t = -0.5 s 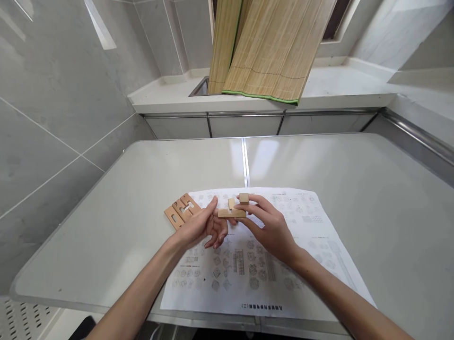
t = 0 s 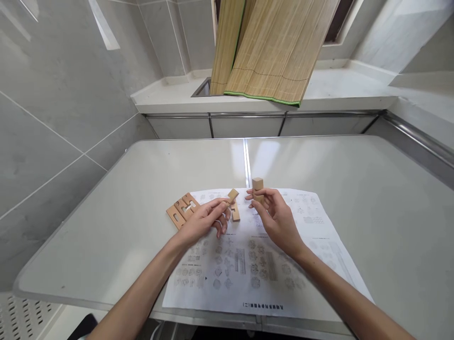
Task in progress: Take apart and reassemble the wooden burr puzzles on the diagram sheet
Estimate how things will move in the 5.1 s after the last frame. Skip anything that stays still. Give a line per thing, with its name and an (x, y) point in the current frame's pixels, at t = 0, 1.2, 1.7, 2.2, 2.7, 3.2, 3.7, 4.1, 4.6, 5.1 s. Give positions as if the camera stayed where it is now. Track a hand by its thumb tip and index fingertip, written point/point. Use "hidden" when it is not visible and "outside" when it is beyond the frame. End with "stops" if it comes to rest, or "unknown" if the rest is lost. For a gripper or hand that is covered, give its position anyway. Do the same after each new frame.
light wooden notched puzzle piece: (231, 197) (237, 205) (238, 207) (237, 211) (215, 191) (220, 196) (223, 198) (229, 203) (232, 205) (236, 211)
light wooden notched puzzle bar: (258, 189) (236, 208) (233, 208) (235, 212) (214, 193) (219, 195) (221, 197) (226, 200) (229, 203) (233, 208)
wooden puzzle piece marked 2: (236, 213) (236, 213) (236, 213) (236, 213) (236, 213) (229, 214) (241, 198) (244, 200) (244, 202) (237, 204)
left hand: (230, 203)/(235, 210) (242, 222)/(237, 194) (238, 215)/(239, 200) (247, 238)/(241, 203) (224, 199)/(216, 187) (229, 207)/(220, 189) (233, 211)/(221, 191) (238, 216)/(227, 194) (241, 222)/(230, 195) (241, 227)/(236, 198)
right hand: (254, 201)/(254, 197) (245, 208)/(245, 203) (246, 206)/(245, 205) (246, 204)/(244, 209) (241, 214)/(240, 206) (236, 226)/(229, 219) (248, 207)/(243, 196) (251, 196)/(247, 201) (247, 206)/(249, 204) (246, 211)/(248, 208)

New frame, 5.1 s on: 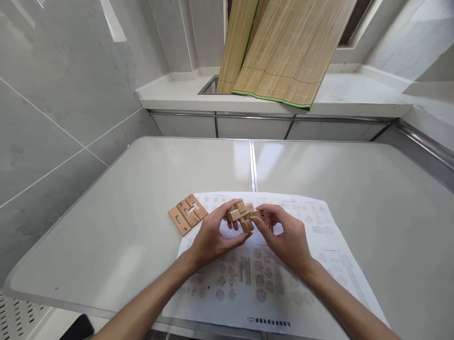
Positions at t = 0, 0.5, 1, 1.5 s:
light wooden notched puzzle piece: (244, 216) (248, 222) (247, 220) (248, 230)
light wooden notched puzzle bar: (240, 212) (241, 220) (237, 218) (238, 229)
wooden puzzle piece marked 2: (257, 214) (256, 222) (251, 218) (252, 229)
left hand: (249, 234)/(244, 203) (251, 236)/(249, 207) (252, 238)/(249, 205) (249, 246)/(252, 211)
right hand: (255, 217)/(257, 214) (250, 226)/(248, 223) (259, 215)/(252, 211) (255, 216)/(262, 236)

